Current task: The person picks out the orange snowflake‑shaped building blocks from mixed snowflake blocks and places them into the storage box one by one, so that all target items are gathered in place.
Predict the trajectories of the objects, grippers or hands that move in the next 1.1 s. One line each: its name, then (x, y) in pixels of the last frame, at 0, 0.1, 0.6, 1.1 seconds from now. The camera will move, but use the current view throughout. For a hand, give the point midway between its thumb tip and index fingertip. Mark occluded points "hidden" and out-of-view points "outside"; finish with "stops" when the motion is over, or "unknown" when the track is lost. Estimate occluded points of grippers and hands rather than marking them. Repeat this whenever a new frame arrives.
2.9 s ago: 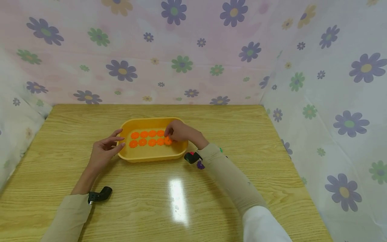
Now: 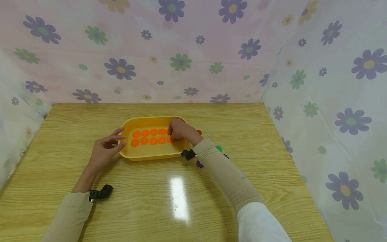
right hand: (173, 139) (173, 139) (172, 136) (169, 128)

